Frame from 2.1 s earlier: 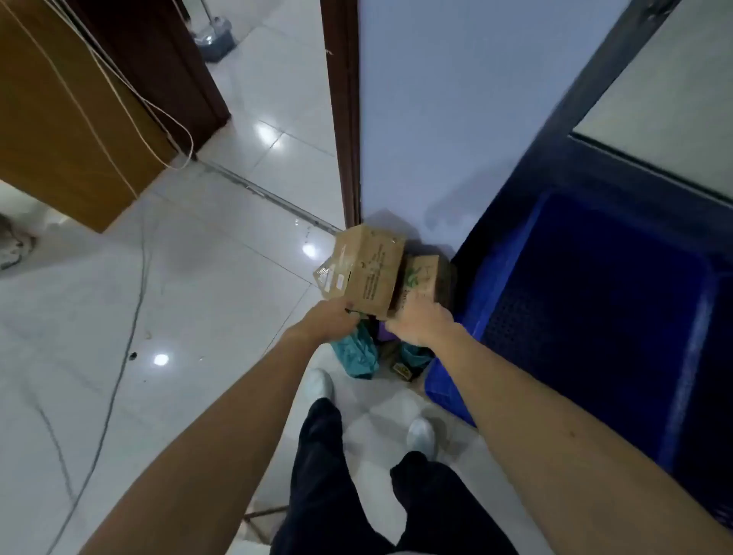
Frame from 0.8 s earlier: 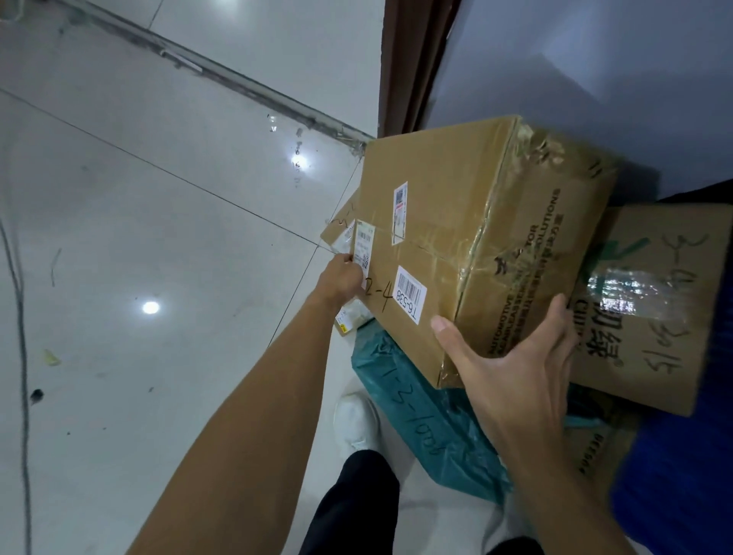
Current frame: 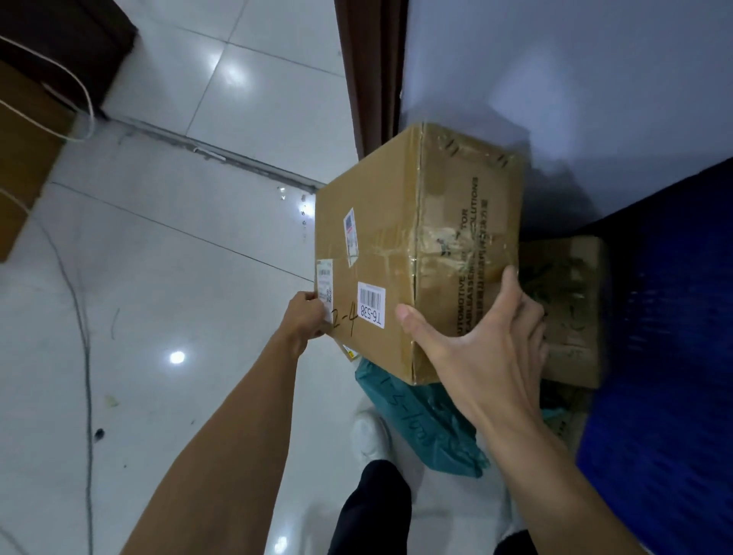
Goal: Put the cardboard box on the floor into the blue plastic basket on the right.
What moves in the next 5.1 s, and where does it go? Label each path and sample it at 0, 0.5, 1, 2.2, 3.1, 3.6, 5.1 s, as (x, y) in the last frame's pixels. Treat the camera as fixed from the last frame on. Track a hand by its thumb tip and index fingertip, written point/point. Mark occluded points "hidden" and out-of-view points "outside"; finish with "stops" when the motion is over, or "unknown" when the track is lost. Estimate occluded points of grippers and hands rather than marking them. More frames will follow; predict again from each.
large cardboard box with white labels: (418, 252) (688, 261) hidden hidden hidden outside outside
left hand: (322, 316)/(326, 300) (338, 366)/(329, 334) unknown

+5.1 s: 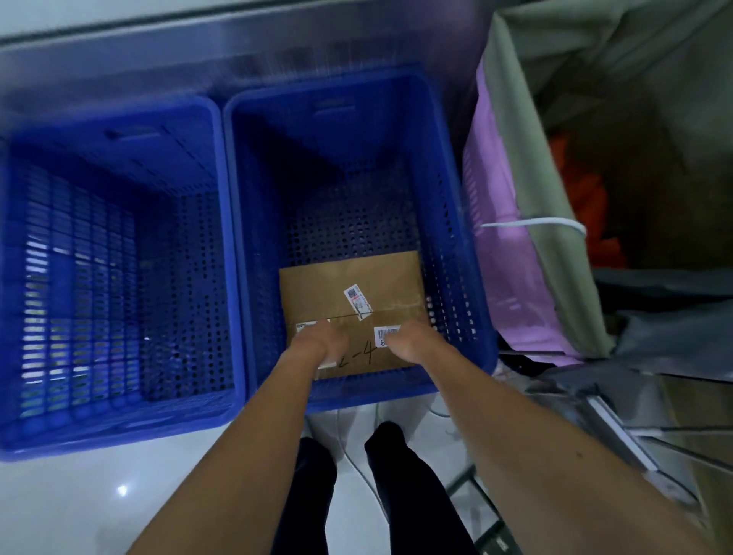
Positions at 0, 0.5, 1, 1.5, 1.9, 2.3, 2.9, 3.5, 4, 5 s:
small cardboard box with green logo: (31, 325) (31, 325) (31, 325) (31, 325) (31, 325) (31, 325) (31, 325) (43, 322) (9, 340) outside
left hand: (344, 338)/(335, 343) (280, 343)/(275, 353) (14, 469)/outside outside outside outside outside (54, 362)/(67, 354) outside/(11, 368) outside
right hand: (384, 335)/(399, 333) (349, 340)/(356, 340) (72, 434)/(102, 450) outside outside outside outside/(34, 342) (53, 347)/(74, 319) (7, 352)/(57, 329) outside

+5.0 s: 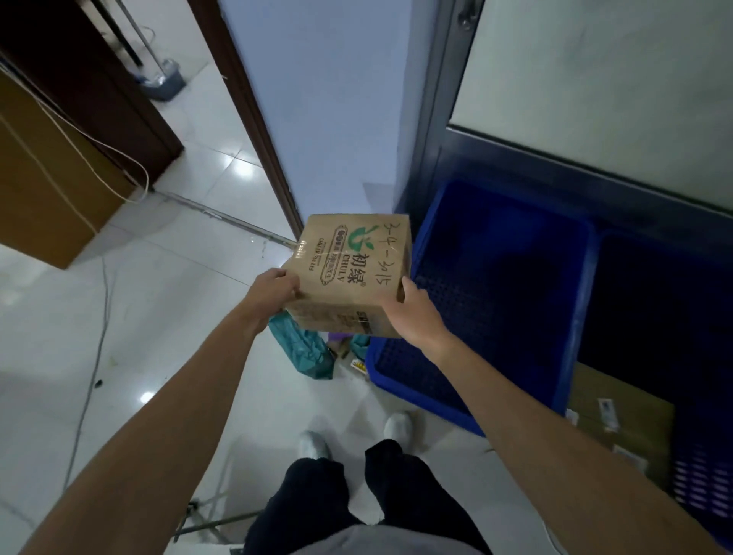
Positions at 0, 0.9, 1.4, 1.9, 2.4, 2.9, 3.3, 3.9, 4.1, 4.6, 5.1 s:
small cardboard box with green logo: (349, 270) (558, 421) outside outside (669, 332) (619, 326) (603, 330) stops
left hand: (297, 285)/(299, 278) (492, 405)/(478, 394) (712, 393)/(681, 386) (713, 348)/(680, 337) (645, 313)/(626, 309) (588, 329)/(574, 316) (585, 349)/(573, 323) (591, 360)/(572, 339) (599, 370)/(581, 351) (688, 382)/(676, 373) (686, 408)/(658, 382)
right hand: (380, 290)/(397, 280) (647, 485)/(642, 451) outside outside (722, 359)/(719, 349) (652, 357)/(659, 347) (631, 362)/(633, 356) (623, 376)/(631, 363) (635, 377)/(641, 370) (717, 386)/(689, 388) (716, 412)/(690, 423)

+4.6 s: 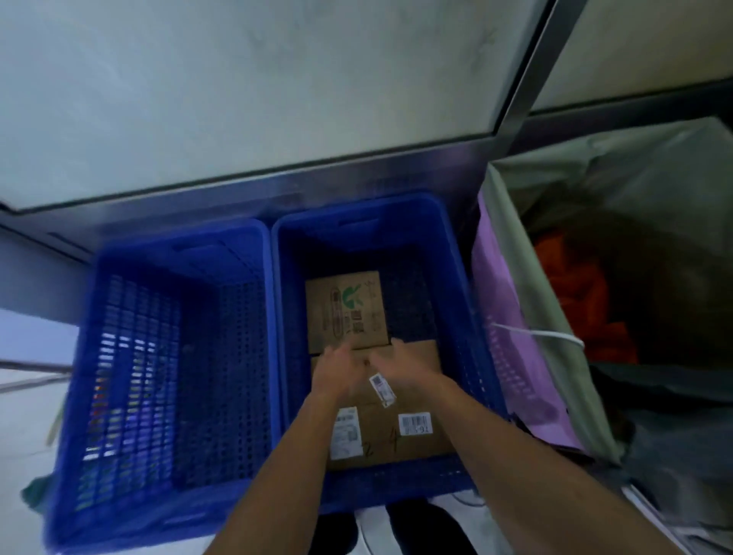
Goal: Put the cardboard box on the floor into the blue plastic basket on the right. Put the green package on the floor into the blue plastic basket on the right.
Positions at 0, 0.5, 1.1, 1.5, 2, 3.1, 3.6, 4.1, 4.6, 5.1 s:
green plastic package with white label: (37, 494) (37, 494) (37, 494) (37, 494) (37, 494) (37, 494) (37, 494) (48, 505) (57, 505) (51, 509)
left hand: (360, 356)/(362, 345) (303, 423)/(294, 396) outside/(99, 523) outside outside outside/(11, 500) (81, 479)/(95, 471) (63, 464)/(65, 458) (65, 472)/(63, 483) (60, 472)/(64, 487)
right hand: (364, 355)/(376, 354) (321, 414)/(332, 424) outside/(180, 495) outside outside (2, 532)/(39, 521) (106, 491)/(132, 487) (103, 494)/(116, 506) (121, 484)/(122, 504) (112, 490)/(110, 512)

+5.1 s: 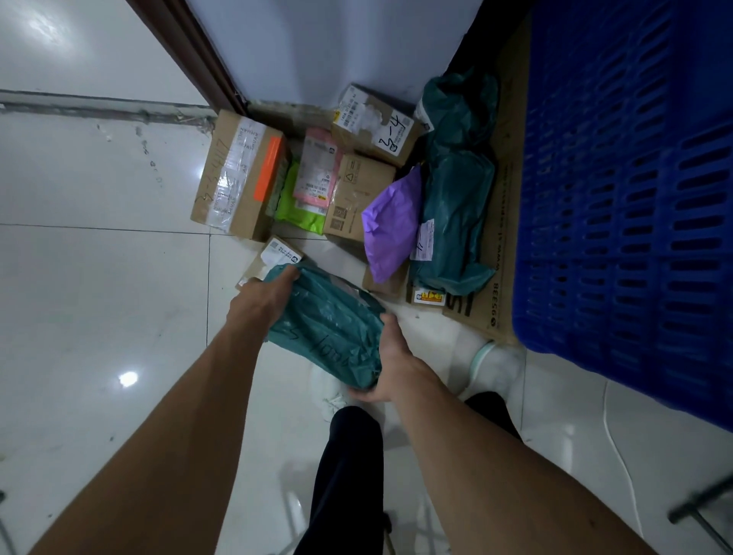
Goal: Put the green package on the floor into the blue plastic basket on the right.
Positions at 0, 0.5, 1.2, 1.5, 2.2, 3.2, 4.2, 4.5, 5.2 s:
green plastic package with white label: (325, 324) (336, 349) (560, 403) hidden hidden hidden hidden hidden outside
left hand: (300, 261)/(272, 288) (290, 291)/(257, 323) unknown
right hand: (383, 311)/(359, 341) (391, 342)/(366, 373) unknown

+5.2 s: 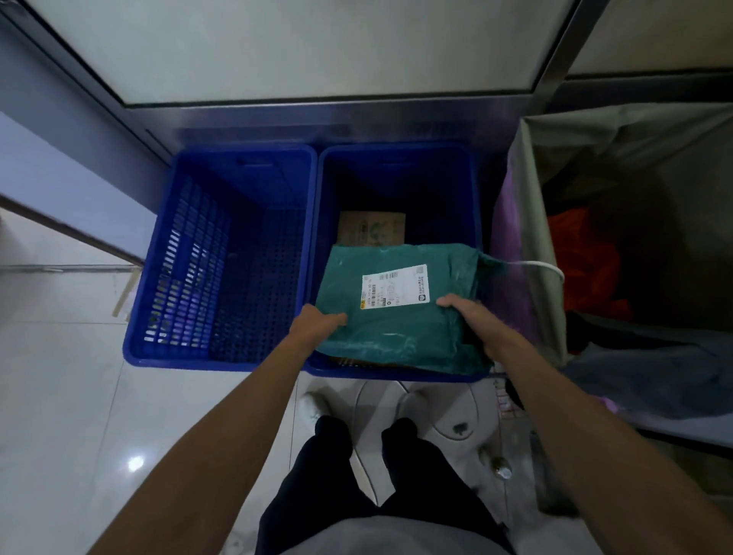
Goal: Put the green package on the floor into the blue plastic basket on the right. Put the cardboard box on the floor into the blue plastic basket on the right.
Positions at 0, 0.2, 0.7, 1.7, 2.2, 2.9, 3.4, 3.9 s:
green plastic package with white label: (401, 307) (393, 315) (386, 318) stops
left hand: (352, 318)/(333, 319) (349, 325)/(335, 330) (360, 339)/(313, 330) (371, 344)/(348, 339) (325, 350)/(318, 357) (98, 397)/(99, 403) (22, 376)/(32, 384) outside
right hand: (432, 299)/(440, 298) (419, 305)/(435, 304) (414, 318)/(424, 310) (413, 356)/(426, 360) (384, 374)/(391, 378) (179, 396)/(193, 404) (112, 361)/(122, 366) (43, 337)/(57, 344)

